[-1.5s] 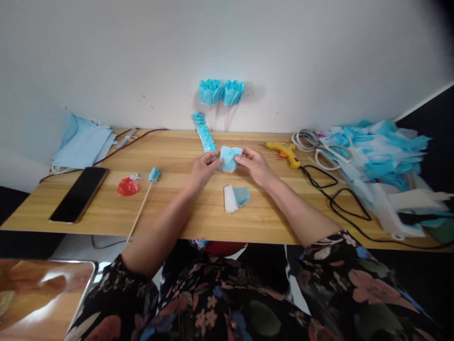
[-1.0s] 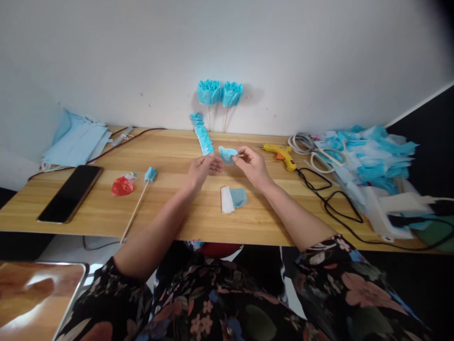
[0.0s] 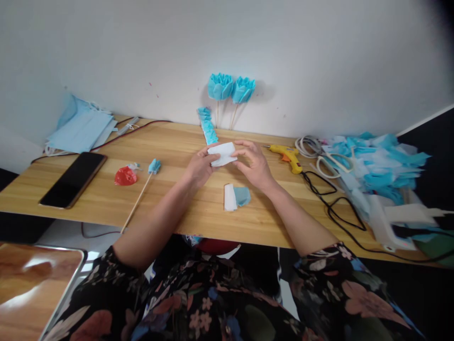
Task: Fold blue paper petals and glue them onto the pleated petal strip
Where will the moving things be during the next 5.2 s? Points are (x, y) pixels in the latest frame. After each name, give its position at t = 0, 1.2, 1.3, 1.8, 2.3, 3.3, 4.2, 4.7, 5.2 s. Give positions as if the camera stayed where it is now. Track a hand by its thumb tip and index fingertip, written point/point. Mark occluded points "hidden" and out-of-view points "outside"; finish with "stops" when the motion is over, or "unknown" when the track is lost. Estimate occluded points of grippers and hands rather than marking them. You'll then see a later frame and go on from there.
blue and white paper petal: (222, 153) (224, 155) (225, 155) (228, 159) (237, 147) (231, 162) (232, 162) (232, 165) (231, 168)
left hand: (220, 155)/(220, 146) (226, 163)/(224, 141) (224, 162)/(223, 142) (227, 163)/(225, 142) (230, 156)/(230, 159) unknown
right hand: (234, 161)/(231, 157) (232, 159)/(235, 159) (232, 159)/(234, 152) (230, 165)/(226, 149) (238, 151)/(238, 141) (229, 163)/(227, 151) (241, 150)/(236, 142) (233, 160)/(231, 147) (234, 160)/(231, 159)

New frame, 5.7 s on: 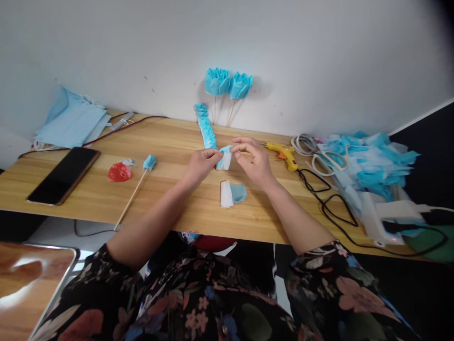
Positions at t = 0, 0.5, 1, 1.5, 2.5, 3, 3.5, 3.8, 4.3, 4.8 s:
blue and white paper petal: (224, 158) (226, 155) (227, 153) (225, 154) (227, 157) (226, 155) (227, 157) (224, 153) (221, 151) (220, 148)
left hand: (224, 153)/(222, 162) (221, 156)/(223, 162) (220, 156)/(219, 163) (219, 154)/(224, 155) (228, 155)/(227, 159) (225, 153)/(224, 159) (228, 155)/(226, 159) (223, 150)/(221, 156) (222, 148)/(220, 150) (219, 146)/(218, 150)
right hand: (236, 153)/(231, 154) (233, 147)/(233, 162) (229, 148)/(234, 163) (227, 155)/(230, 161) (230, 152)/(230, 158) (232, 149)/(234, 158) (228, 154)/(230, 153) (235, 151)/(234, 141) (224, 161)/(215, 158) (222, 161)/(219, 161)

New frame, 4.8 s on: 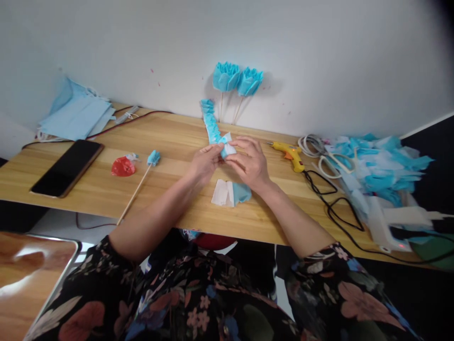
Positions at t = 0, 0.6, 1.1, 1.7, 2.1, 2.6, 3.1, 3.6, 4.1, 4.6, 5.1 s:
blue and white paper petal: (226, 146) (227, 147) (229, 144) (231, 147) (232, 148) (232, 151) (233, 150) stops
left hand: (225, 143)/(224, 148) (227, 145)/(226, 150) (230, 145)/(228, 150) (231, 148)/(230, 153) (233, 147)/(231, 155) (230, 149)/(230, 157) (231, 149)/(230, 158) (228, 151)/(228, 161) (230, 153)/(231, 160) (228, 149)/(229, 155) (236, 149)/(232, 154)
right hand: (228, 159)/(225, 159) (229, 156)/(224, 158) (234, 153)/(233, 155) (235, 151)/(236, 153) (234, 152)/(236, 143) (232, 154)/(229, 150) (233, 152)/(233, 154) (236, 149)/(237, 157) stops

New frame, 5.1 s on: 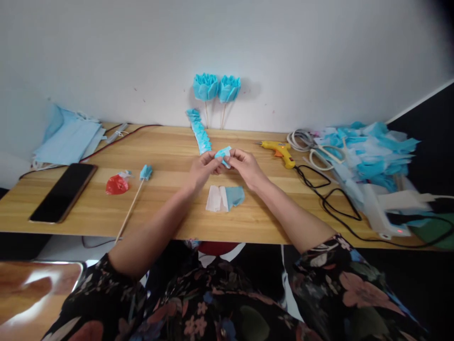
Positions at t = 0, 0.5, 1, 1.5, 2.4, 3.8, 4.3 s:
right hand: (223, 157)/(228, 161) (223, 158)/(227, 163) (226, 152)/(226, 154) (224, 157)/(229, 164) (225, 156)/(231, 142) (225, 156)/(222, 160) (224, 158)/(220, 160)

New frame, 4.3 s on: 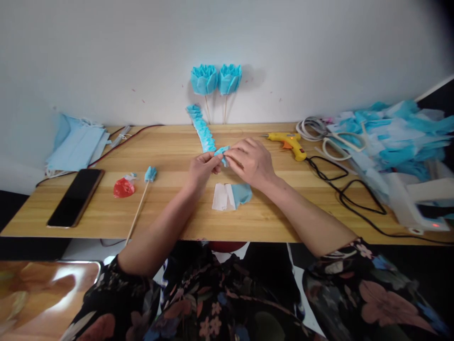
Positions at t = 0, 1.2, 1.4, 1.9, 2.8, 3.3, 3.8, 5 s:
blue and white paper petal: (221, 154) (228, 155) (228, 156) (227, 156) (225, 158) (216, 149) (215, 148) (218, 151)
yellow hot glue gun: (289, 142) (289, 142) (289, 142) (289, 142) (289, 142) (289, 142) (289, 142) (281, 137)
left hand: (225, 153)/(220, 164) (224, 152)/(222, 159) (220, 152)/(219, 159) (225, 155)/(222, 161) (224, 160)/(221, 164) (219, 151)/(209, 159) stops
right hand: (227, 156)/(223, 158) (228, 157)/(223, 143) (228, 158)/(221, 145) (227, 158)/(221, 145) (231, 151)/(226, 142) (228, 160)/(222, 141) (224, 159)/(222, 159) (289, 147)/(292, 140)

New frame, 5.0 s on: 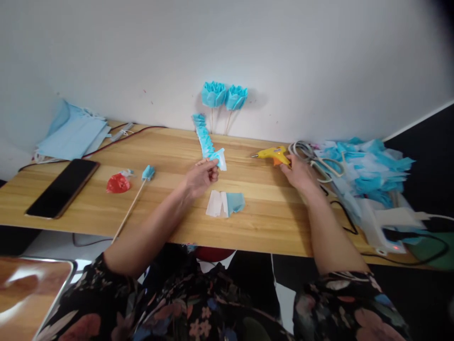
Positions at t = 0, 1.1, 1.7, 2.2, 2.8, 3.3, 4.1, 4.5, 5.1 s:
blue and white paper petal: (219, 159) (224, 162) (226, 164) (227, 165) (223, 164) (220, 159) stops
yellow hot glue gun: (275, 154) (272, 161) (267, 163) (268, 163) (268, 162) (264, 164) (263, 164) (263, 165) (260, 167)
left hand: (221, 160)/(212, 165) (226, 163)/(215, 168) (228, 164)/(217, 169) (229, 165)/(217, 170) (225, 163)/(214, 168) (221, 159)/(212, 165) stops
right hand: (281, 165)/(284, 159) (265, 169)/(261, 169) (261, 171)/(256, 171) (262, 171)/(260, 173) (260, 171)/(257, 170) (257, 172)/(256, 173) (257, 173)/(256, 175) (257, 173)/(257, 176) (255, 176)/(254, 177)

